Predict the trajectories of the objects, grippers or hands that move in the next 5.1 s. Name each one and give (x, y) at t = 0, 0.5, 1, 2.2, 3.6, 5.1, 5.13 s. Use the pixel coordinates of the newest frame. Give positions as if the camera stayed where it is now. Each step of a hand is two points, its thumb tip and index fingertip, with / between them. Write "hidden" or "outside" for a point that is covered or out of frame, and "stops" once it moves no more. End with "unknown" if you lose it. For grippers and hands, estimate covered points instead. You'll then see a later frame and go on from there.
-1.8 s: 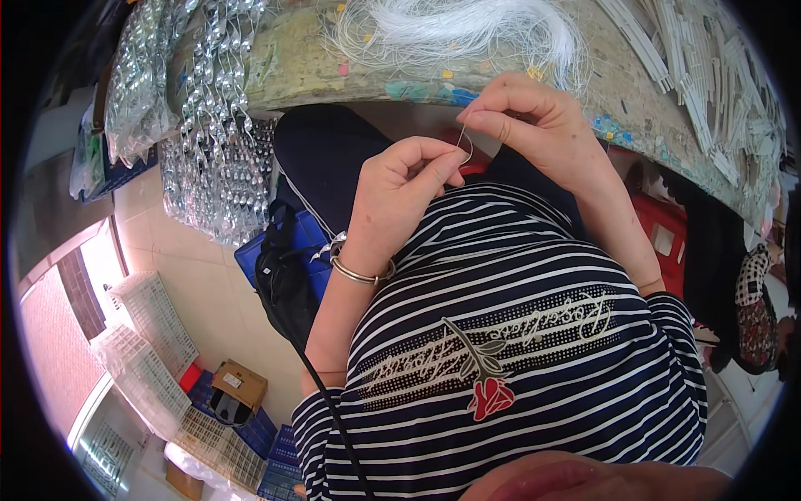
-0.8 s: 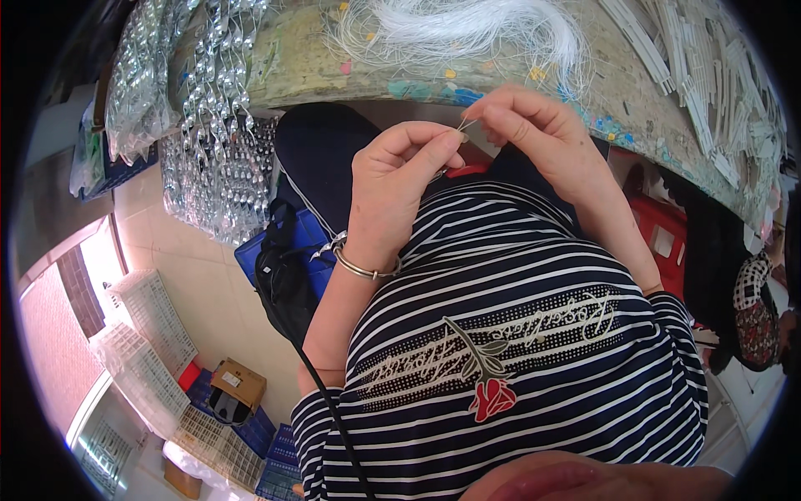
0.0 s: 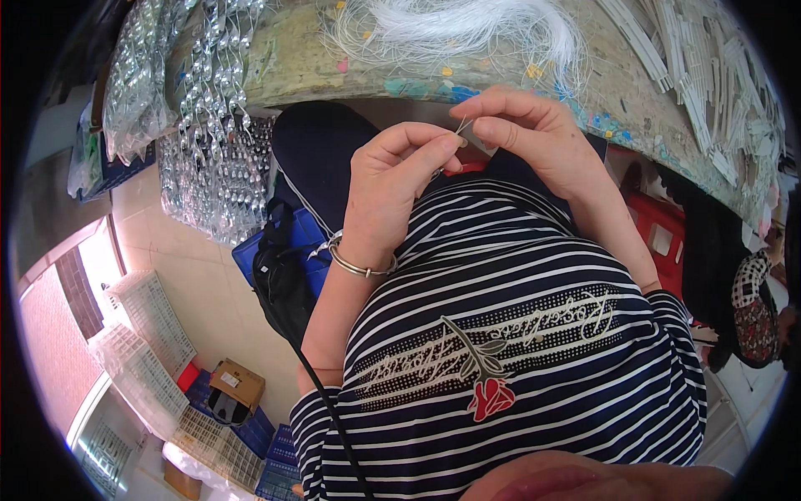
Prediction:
thin white string: (462, 127) (473, 122) (465, 115) (450, 124) (450, 127) (473, 114) (476, 110)
left hand: (448, 141)/(452, 136) (447, 143)/(449, 138) (449, 137)/(452, 126) (445, 142)/(450, 136) (447, 141)/(448, 135) (435, 142)/(438, 135) (425, 142)/(429, 135)
right hand: (480, 125)/(459, 114) (501, 112)/(503, 109) (491, 117)/(484, 126) (467, 109)/(457, 114) (465, 130)/(459, 126) (526, 65)/(522, 75) (537, 58)/(533, 68)

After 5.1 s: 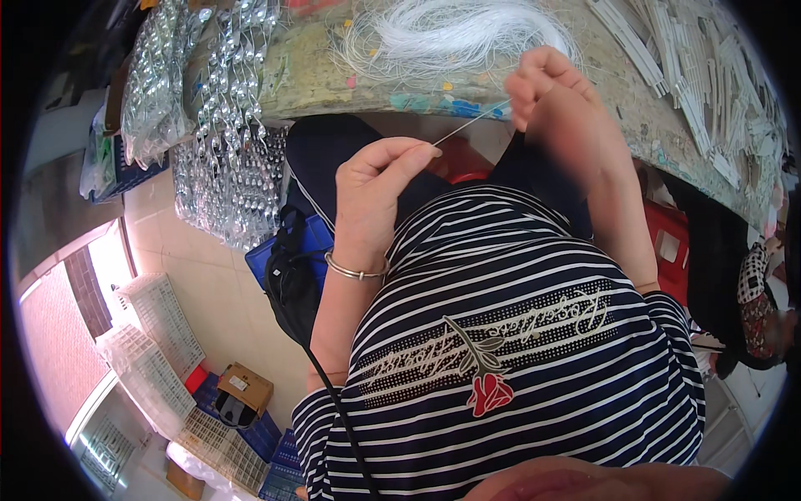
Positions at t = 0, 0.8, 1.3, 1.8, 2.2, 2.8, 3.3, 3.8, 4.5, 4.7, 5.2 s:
twisted silver metal strip: hidden hidden hidden (433, 151) (237, 42) hidden hidden hidden hidden hidden hidden
twisted silver metal strip: hidden hidden hidden hidden hidden outside outside outside (457, 135) (473, 139) (442, 129)
left hand: (426, 153)/(430, 147) (457, 153)/(464, 131) (445, 176)/(451, 152) (388, 217)/(387, 196) (247, 121)/(235, 103) (244, 89)/(223, 65) (323, 124)/(319, 104) (371, 142)/(371, 119) (449, 154)/(457, 153) (460, 156)/(468, 158) (443, 150)/(445, 131)
right hand: (527, 72)/(523, 82) (480, 111)/(469, 116) (527, 57)/(521, 62) outside (557, 47)/(538, 42) outside outside outside (608, 74)/(604, 66) (605, 73)/(605, 69) (634, 65)/(629, 66)

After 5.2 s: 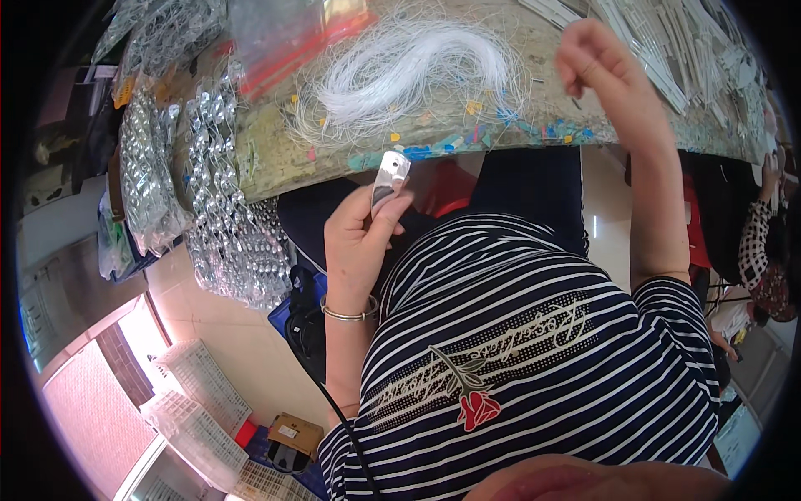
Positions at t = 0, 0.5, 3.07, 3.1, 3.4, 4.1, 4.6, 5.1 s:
twisted silver metal strip: (388, 188) (366, 197) (380, 181) (381, 181) (383, 186) (389, 202) (355, 233) (353, 254)
thin white string: hidden (410, 171) (396, 159) (396, 160) (396, 163) (391, 189) (387, 206) (406, 186)
left hand: (400, 202)/(399, 183) (387, 209)/(394, 196) (386, 201)/(381, 168) (388, 202)/(381, 168) (395, 209)/(388, 169) (392, 213)/(396, 185) (361, 213)/(366, 205) (372, 209)/(376, 196)
right hand: (564, 54)/(559, 56) (445, 134)/(441, 135) (414, 162)/(414, 165) (413, 163)/(412, 165) (411, 169)/(410, 167) (387, 175)/(383, 179) (420, 191)/(419, 190) (452, 150)/(448, 153)

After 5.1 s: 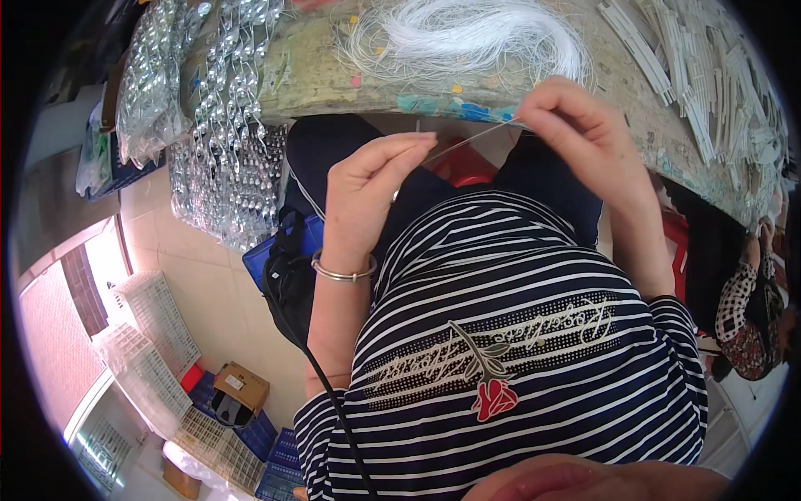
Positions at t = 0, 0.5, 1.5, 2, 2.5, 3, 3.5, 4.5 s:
left hand: (421, 153)/(427, 141) (441, 149)/(452, 144) (458, 145)/(467, 139) (464, 153)/(473, 149) (459, 138)/(469, 131) (452, 141)/(460, 136) (455, 143)/(467, 143) (456, 147)/(463, 142)
right hand: (533, 118)/(525, 120) (501, 109)/(496, 108) (490, 113)/(482, 113) (481, 119)/(470, 120) (478, 118)/(471, 121) (493, 103)/(472, 110) (484, 123)/(467, 127) (483, 121)/(468, 131)

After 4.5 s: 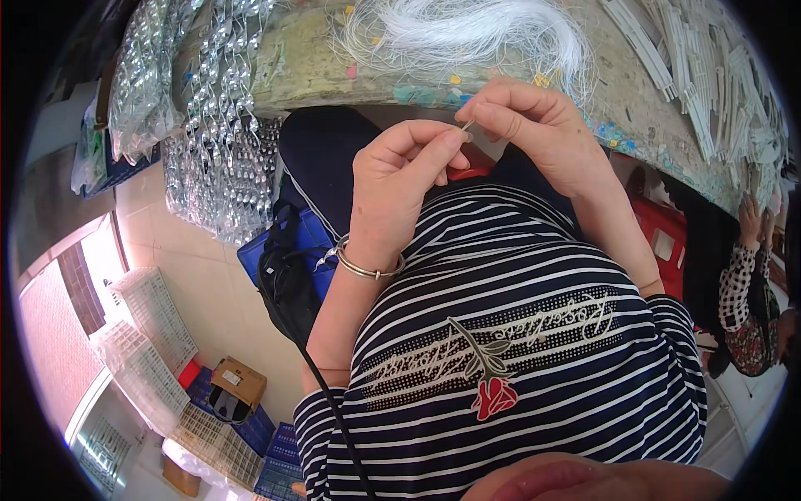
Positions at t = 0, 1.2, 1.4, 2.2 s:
thin white string: (467, 125) (483, 110) (461, 124) (463, 131)
right hand: (482, 113)/(466, 122) (512, 103)/(497, 121) (483, 134)/(479, 135) (467, 120)/(466, 127)

